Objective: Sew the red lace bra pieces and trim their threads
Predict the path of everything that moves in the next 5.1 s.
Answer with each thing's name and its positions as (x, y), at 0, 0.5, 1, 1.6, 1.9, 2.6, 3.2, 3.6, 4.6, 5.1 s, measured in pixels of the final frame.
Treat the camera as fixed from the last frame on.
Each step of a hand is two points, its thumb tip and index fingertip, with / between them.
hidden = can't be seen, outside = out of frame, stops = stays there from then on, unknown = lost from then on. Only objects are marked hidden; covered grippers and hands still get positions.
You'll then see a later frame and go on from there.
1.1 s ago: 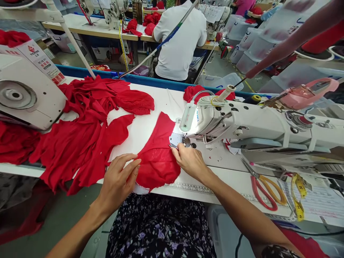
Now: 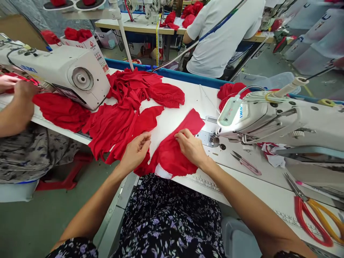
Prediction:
red lace bra piece: (175, 151) (177, 142) (183, 141) (192, 146) (192, 150) (196, 142) (194, 140) (192, 142) (199, 144) (201, 144)
left hand: (152, 141)/(153, 136) (150, 152)/(155, 146) (164, 155)/(177, 150) (181, 172)/(182, 169) (178, 168)/(180, 171) (186, 161)/(192, 153) (185, 153)/(191, 152) (181, 161)/(179, 164) (200, 164)/(198, 165) (202, 164)/(200, 162)
right hand: (178, 137)/(175, 136) (184, 145)/(179, 144) (182, 161)/(182, 166) (197, 182)/(188, 182) (196, 187)/(185, 187) (208, 158)/(206, 164) (206, 159)/(200, 156) (208, 159)/(202, 156) (246, 168)/(241, 160) (259, 171)/(253, 162)

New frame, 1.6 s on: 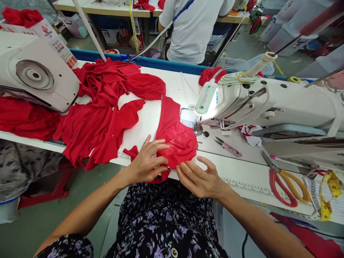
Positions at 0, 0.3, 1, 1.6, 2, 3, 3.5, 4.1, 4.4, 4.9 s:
red lace bra piece: (175, 139) (176, 142) (178, 134) (176, 132) (174, 135) (180, 136) stops
scissors with red and yellow handles: (283, 179) (283, 179) (283, 179) (283, 179) (283, 179) (283, 179) (283, 179) (283, 179) (283, 190) (217, 176)
left hand: (166, 167)/(166, 164) (162, 163)/(164, 166) (170, 156)/(175, 146) (167, 148)/(174, 145) (164, 156)/(164, 159) (181, 157)/(181, 158) (184, 157)/(183, 154) (187, 157)/(185, 154) stops
right hand: (182, 174)/(173, 175) (182, 179)/(172, 181) (190, 149)/(189, 155) (188, 150)/(183, 148) (190, 150)/(185, 148) (227, 152)/(222, 145) (239, 153)/(234, 146) (285, 185)/(281, 178) (272, 184)/(280, 188) (208, 174)/(220, 173)

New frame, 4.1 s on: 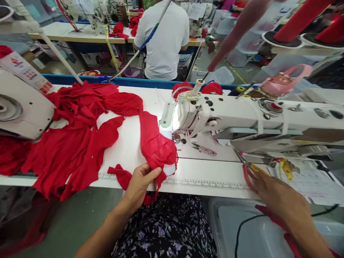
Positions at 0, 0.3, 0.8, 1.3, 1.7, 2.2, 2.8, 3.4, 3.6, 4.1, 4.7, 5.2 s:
red lace bra piece: (157, 147) (157, 148) (156, 147) (157, 147) (159, 145) (160, 148) (163, 152) stops
scissors with red and yellow handles: (251, 172) (249, 182) (191, 180) (178, 168) (178, 170) (187, 170) (197, 176) (194, 175) (195, 175) (189, 173) (185, 169) (187, 168)
left hand: (162, 167)/(163, 165) (163, 169)/(164, 166) (161, 168)/(163, 164) (165, 168)/(167, 166) (166, 172)/(163, 166) (170, 171)/(176, 161) (170, 171)/(172, 149) (170, 169)/(171, 144) (170, 169)/(170, 143) (170, 170)/(169, 140) (175, 172)/(173, 140) (166, 171)/(164, 170)
right hand: (253, 177)/(250, 171) (241, 179)/(248, 180) (185, 181)/(195, 177) (171, 172)/(177, 167) (169, 172)/(175, 170) (175, 172)/(180, 170) (190, 179)/(199, 172) (187, 176)/(201, 176) (187, 180)/(202, 176) (182, 177)/(197, 175) (178, 175)/(184, 170) (178, 171)/(183, 170)

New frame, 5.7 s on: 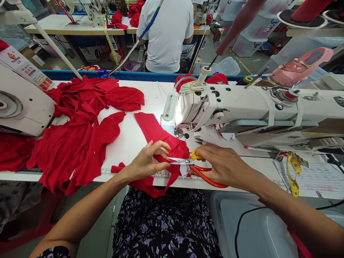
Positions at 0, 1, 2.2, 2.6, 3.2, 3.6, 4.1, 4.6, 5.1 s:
red lace bra piece: (168, 146) (170, 150) (150, 153) (150, 160) (188, 195) (184, 163) (184, 163) (182, 165) (175, 167)
scissors with red and yellow handles: (198, 167) (214, 164) (246, 161) stops
left hand: (169, 164)/(170, 152) (165, 163)/(169, 148) (140, 144)/(140, 145) (156, 196)/(149, 203) unknown
right hand: (191, 168)/(200, 162) (207, 166)/(218, 164) (159, 175)/(161, 185) (160, 197)/(145, 187) (214, 198)/(214, 194) (200, 182)/(197, 168) (190, 171)/(183, 167) (195, 164)/(196, 167) (183, 193)/(176, 187)

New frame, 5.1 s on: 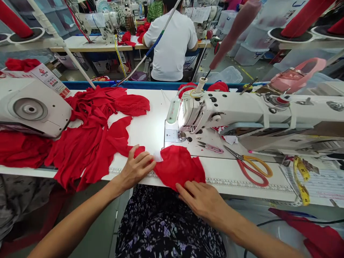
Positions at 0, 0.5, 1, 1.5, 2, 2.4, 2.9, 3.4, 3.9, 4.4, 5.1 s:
red lace bra piece: (178, 167) (180, 178) (180, 181) (167, 179) (161, 180) (164, 180) (166, 181) (171, 178) (176, 182) (177, 179) (175, 178)
left hand: (148, 161)/(157, 162) (150, 168)/(158, 165) (156, 158)/(157, 159) (158, 157)/(160, 158) (155, 168)/(157, 162) (159, 164)/(159, 169) (163, 163)/(163, 164) (162, 162)/(164, 164) (169, 162)/(170, 166) (169, 160)/(170, 167) (169, 159)/(170, 162)
right hand: (186, 192)/(179, 186) (170, 156)/(166, 150) (174, 157)/(168, 149) (165, 156)/(162, 158) (163, 161)/(161, 164) (167, 167)/(164, 160) (167, 170)/(165, 164) (171, 163)/(171, 167) (171, 166)/(172, 171) (172, 165)/(171, 166) (172, 165)/(172, 163)

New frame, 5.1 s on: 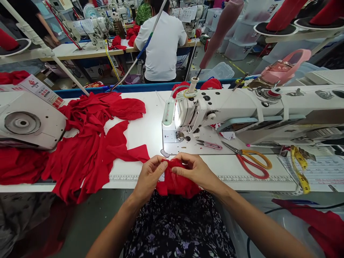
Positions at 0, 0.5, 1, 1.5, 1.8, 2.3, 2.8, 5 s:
red lace bra piece: (176, 181) (177, 182) (179, 182) (190, 181) (192, 179) (195, 178) (196, 177) (181, 158)
left hand: (168, 161)/(170, 165) (171, 165)/(171, 169) (168, 164)/(166, 168) (177, 164)/(176, 162) (179, 160)/(176, 161) (178, 161)/(175, 162) (177, 161)/(175, 162) (99, 116)/(101, 117)
right hand: (171, 168)/(171, 165) (173, 165)/(172, 168) (175, 165)/(175, 166) (180, 161)/(178, 163) (187, 159)/(185, 160) (199, 162)/(199, 162) (201, 159)/(201, 160) (188, 166)/(181, 158)

